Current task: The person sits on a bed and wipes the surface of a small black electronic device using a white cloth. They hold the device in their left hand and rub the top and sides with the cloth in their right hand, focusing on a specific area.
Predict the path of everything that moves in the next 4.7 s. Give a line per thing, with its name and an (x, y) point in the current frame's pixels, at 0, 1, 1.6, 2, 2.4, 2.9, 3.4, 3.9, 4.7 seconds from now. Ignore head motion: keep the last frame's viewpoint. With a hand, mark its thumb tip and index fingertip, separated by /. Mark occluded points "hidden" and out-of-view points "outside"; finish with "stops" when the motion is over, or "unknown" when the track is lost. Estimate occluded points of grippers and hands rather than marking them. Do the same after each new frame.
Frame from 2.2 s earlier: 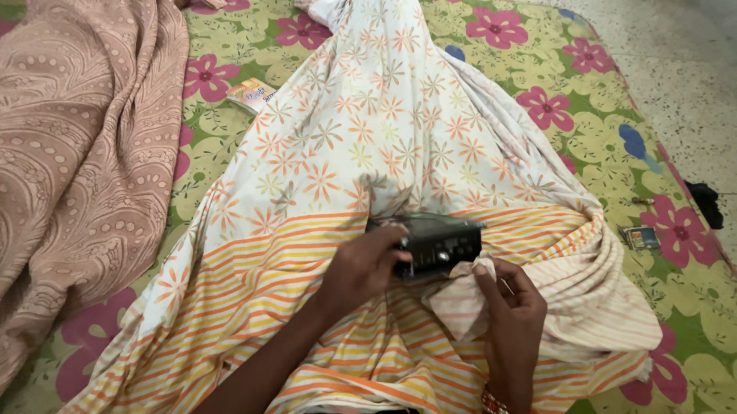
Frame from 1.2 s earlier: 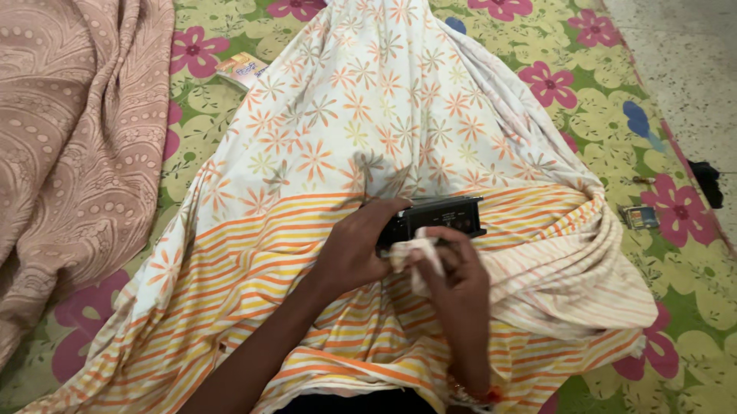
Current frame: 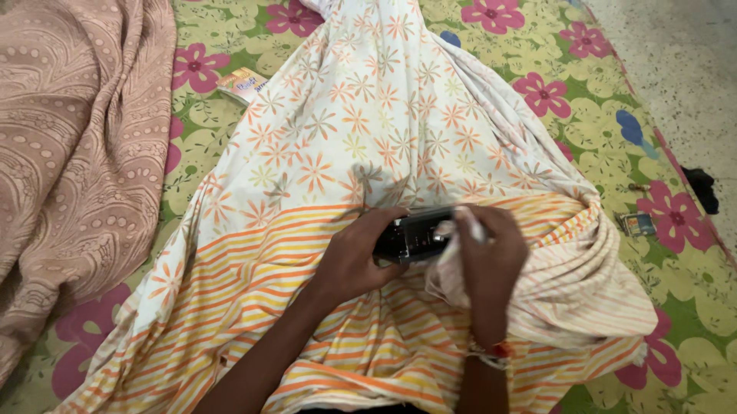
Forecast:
white striped cloth: (557, 284) (562, 287) (571, 285) (525, 282) (567, 288) (557, 292) (547, 292) stops
right hand: (459, 212)/(467, 210) (478, 216)/(488, 214) (480, 232)/(489, 226) (548, 253)/(554, 249) (490, 251)/(496, 241) (472, 254)/(481, 245) (429, 270)/(434, 259) (414, 275)/(419, 260) (421, 265)/(427, 251)

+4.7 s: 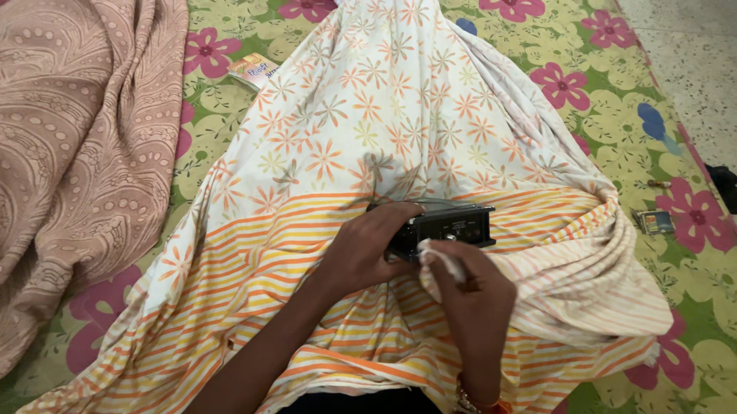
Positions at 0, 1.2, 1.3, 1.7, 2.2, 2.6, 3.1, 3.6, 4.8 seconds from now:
right hand: (430, 257)/(437, 242) (427, 234)/(437, 225) (426, 232)/(437, 225) (426, 244)/(421, 227) (447, 259)/(424, 241) (441, 266)/(422, 242) (458, 266)/(439, 238) (472, 259)/(452, 240) (473, 243)/(486, 233)

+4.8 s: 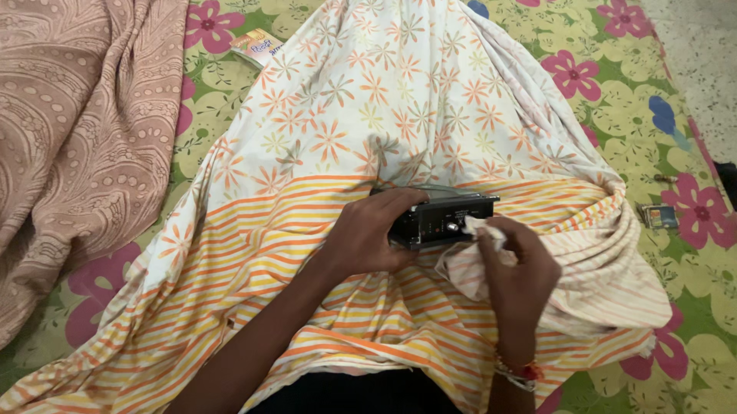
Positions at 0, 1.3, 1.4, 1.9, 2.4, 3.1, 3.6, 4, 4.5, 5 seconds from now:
right hand: (480, 229)/(494, 220) (480, 238)/(487, 223) (482, 237)/(488, 223) (487, 211)/(503, 205) (481, 209)/(493, 206) (439, 222)/(453, 215) (444, 226)/(457, 218) (456, 223)/(468, 216) (428, 237)/(438, 224) (432, 242)/(431, 228)

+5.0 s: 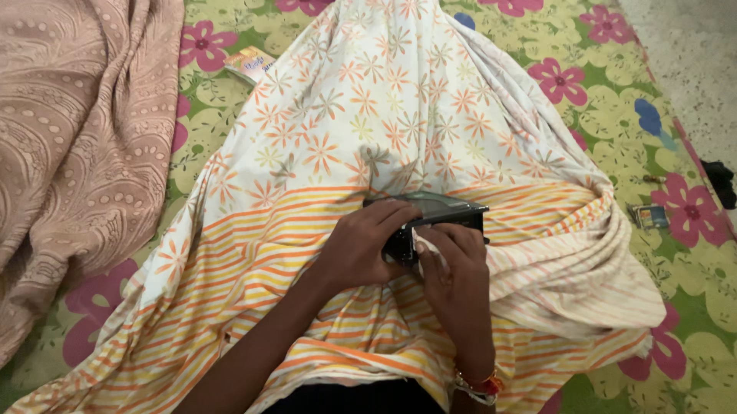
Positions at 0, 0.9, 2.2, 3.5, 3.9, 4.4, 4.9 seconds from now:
white striped cloth: (553, 278) (549, 279) (549, 278) (550, 278) (547, 272) (536, 272) (541, 274)
left hand: (412, 265)/(416, 212) (403, 266)/(415, 214) (408, 263)/(416, 214) (407, 266)/(415, 214) (407, 264)/(415, 213) (395, 248)/(394, 196) (403, 263)/(405, 209)
right hand: (423, 248)/(422, 234) (435, 254)/(433, 247) (424, 259)/(429, 247) (434, 253)/(436, 237) (423, 259)/(423, 243) (422, 255)/(414, 227) (425, 253)/(426, 221)

